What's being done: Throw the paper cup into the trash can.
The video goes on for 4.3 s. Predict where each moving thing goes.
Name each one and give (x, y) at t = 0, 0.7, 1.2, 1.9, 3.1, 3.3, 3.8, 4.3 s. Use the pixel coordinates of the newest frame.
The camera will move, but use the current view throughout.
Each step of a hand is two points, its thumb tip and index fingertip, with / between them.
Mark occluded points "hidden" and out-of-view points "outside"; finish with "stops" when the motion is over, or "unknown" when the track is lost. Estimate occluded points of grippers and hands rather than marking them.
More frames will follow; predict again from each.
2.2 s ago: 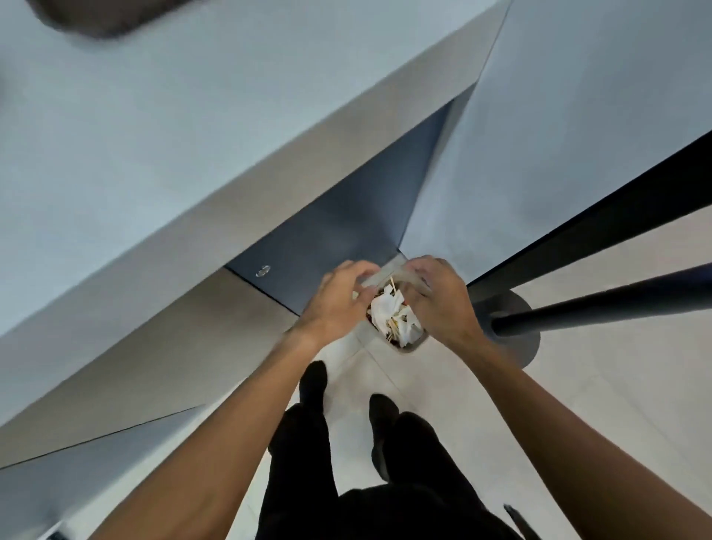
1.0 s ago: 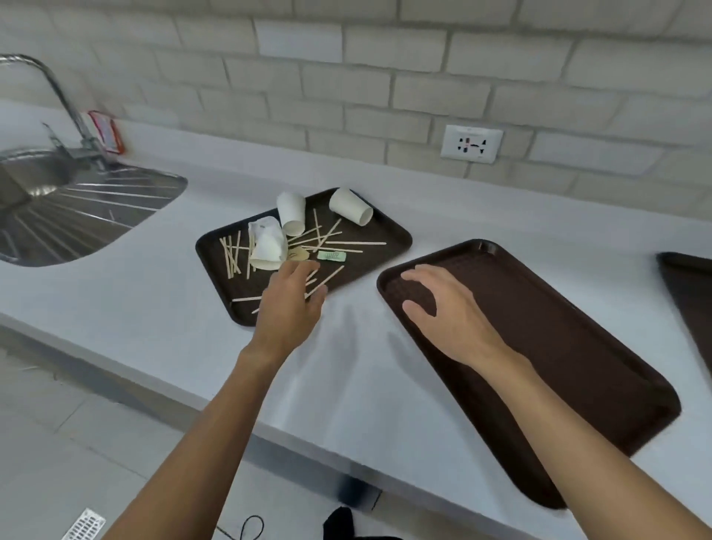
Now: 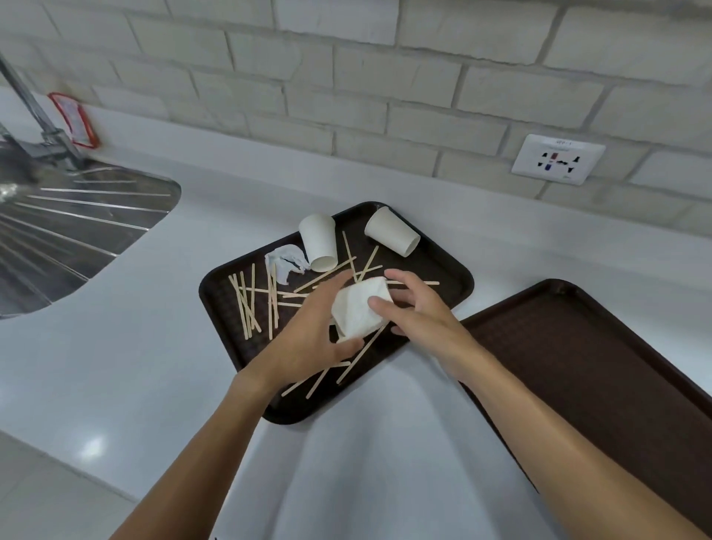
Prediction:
folded white tissue: (360, 307) (436, 294) (512, 314) outside outside stops
white paper cup: (319, 242) (332, 230) (415, 246) outside outside stops
left hand: (363, 340)/(348, 270) (343, 248)/(317, 220) (424, 269)/(402, 227) outside outside outside outside (519, 412)/(517, 368)
right hand: (371, 297)/(382, 269) (441, 297)/(451, 280) (539, 306)/(537, 301) unknown

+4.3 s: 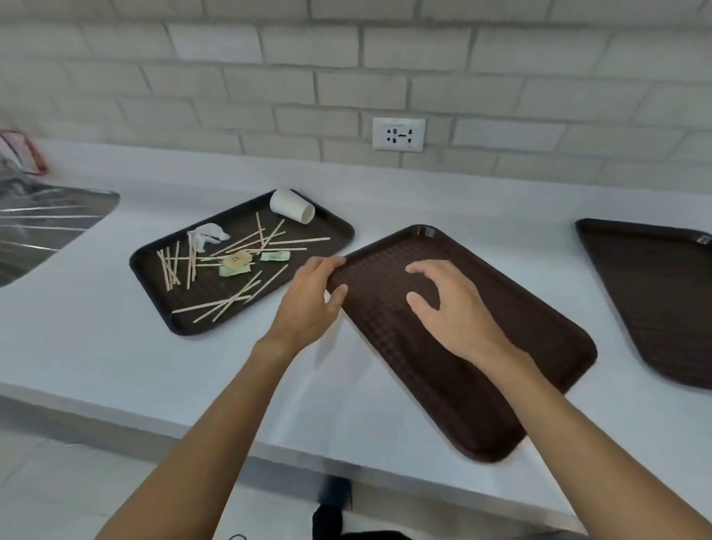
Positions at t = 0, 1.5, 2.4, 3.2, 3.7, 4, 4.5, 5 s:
white paper cup: (291, 206) (288, 237) (302, 227) (530, 310) outside outside outside outside
crumpled white tissue: (207, 235) (207, 235) (228, 210) (454, 284) outside outside outside hidden
left hand: (344, 287)/(343, 260) (270, 246)/(269, 208) (225, 203)/(231, 201) (454, 279)/(466, 274) outside outside outside outside
right hand: (410, 295)/(404, 269) (269, 223)/(284, 206) (286, 220)/(303, 199) (533, 319)/(573, 303) outside outside outside outside

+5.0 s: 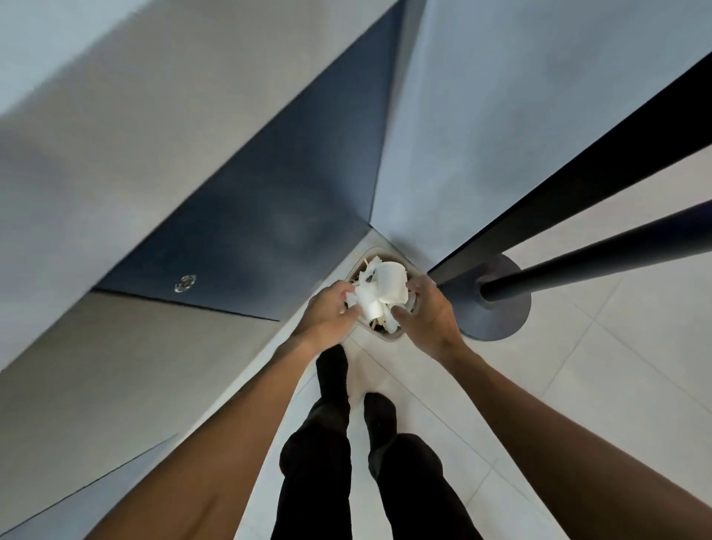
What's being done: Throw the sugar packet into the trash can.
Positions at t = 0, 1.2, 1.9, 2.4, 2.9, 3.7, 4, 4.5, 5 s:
yellow-brown sugar packet: hidden hidden hidden hidden hidden outside (343, 269) (357, 300) hidden
green sugar packet: hidden hidden hidden hidden hidden hidden (447, 225) (408, 315) (389, 322)

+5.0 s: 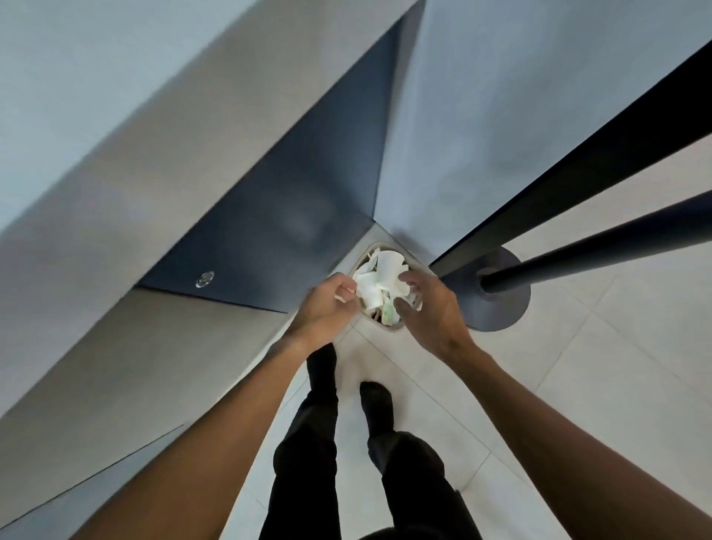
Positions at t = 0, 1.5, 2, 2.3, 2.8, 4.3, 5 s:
green sugar packet: outside outside outside hidden hidden (397, 305) (397, 305)

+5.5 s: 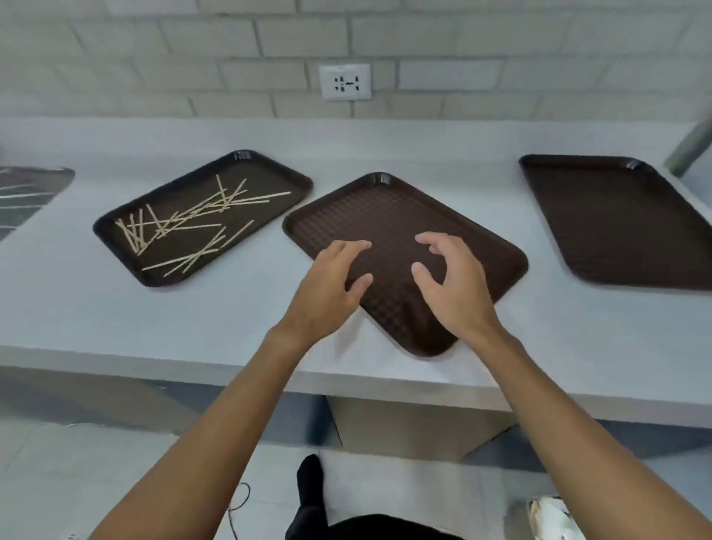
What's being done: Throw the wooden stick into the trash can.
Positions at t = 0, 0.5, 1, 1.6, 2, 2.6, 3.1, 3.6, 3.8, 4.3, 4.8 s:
bunch of wooden sticks: (141, 230) (141, 230) (167, 210) (181, 209) (186, 212) (177, 223) (181, 214) (175, 200) (179, 200) (182, 201) (166, 194)
bunch of wooden sticks: (226, 200) (226, 200) (226, 200) (217, 206) (221, 207) (226, 211) (216, 214) (218, 207) (216, 209) (219, 214) (224, 207)
left hand: (370, 275)/(370, 244) (184, 226)/(165, 210) (183, 223)/(169, 204) (182, 214)/(181, 197) (178, 209)/(181, 207) (172, 226)/(168, 215) (167, 214)/(167, 216) (167, 208)/(166, 209) (179, 213)/(172, 205) (182, 215)/(180, 218) (173, 203)/(169, 213)
right hand: (415, 265)/(415, 237) (250, 216)/(244, 199) (230, 211)/(224, 187) (229, 206)/(201, 180) (226, 191)/(221, 190) (221, 218)/(230, 197) (223, 215)/(219, 207) (224, 206)/(224, 201) (220, 205)/(224, 204) (221, 211)/(222, 211) (235, 208)/(226, 199)

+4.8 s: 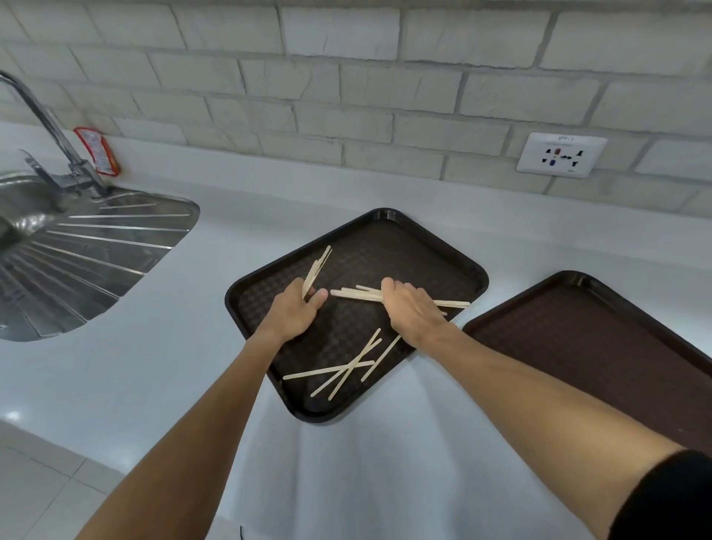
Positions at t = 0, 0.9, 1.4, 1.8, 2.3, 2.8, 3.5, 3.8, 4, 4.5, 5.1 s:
bunch of wooden sticks: (314, 273) (536, 343) outside outside outside outside hidden hidden hidden hidden hidden
bunch of wooden sticks: (378, 296) (642, 380) outside outside outside outside hidden hidden hidden hidden hidden
pair of wooden sticks: (347, 366) (347, 366) (347, 366) (347, 366) (347, 366) (347, 366) (347, 366) (347, 366) (347, 366) (348, 367) (338, 343)
pair of wooden sticks: (382, 357) (382, 357) (382, 357) (382, 357) (382, 357) (382, 357) (382, 357) (382, 357) (382, 357) (384, 354) (375, 340)
left hand: (323, 288)/(314, 297) (530, 348)/(525, 384) outside outside outside outside outside outside outside/(697, 538) (341, 385)/(334, 368) (316, 342)/(325, 349)
right hand: (394, 303)/(384, 288) (642, 370)/(631, 400) outside outside outside outside outside outside outside (416, 361)/(399, 345) (378, 336)/(378, 335)

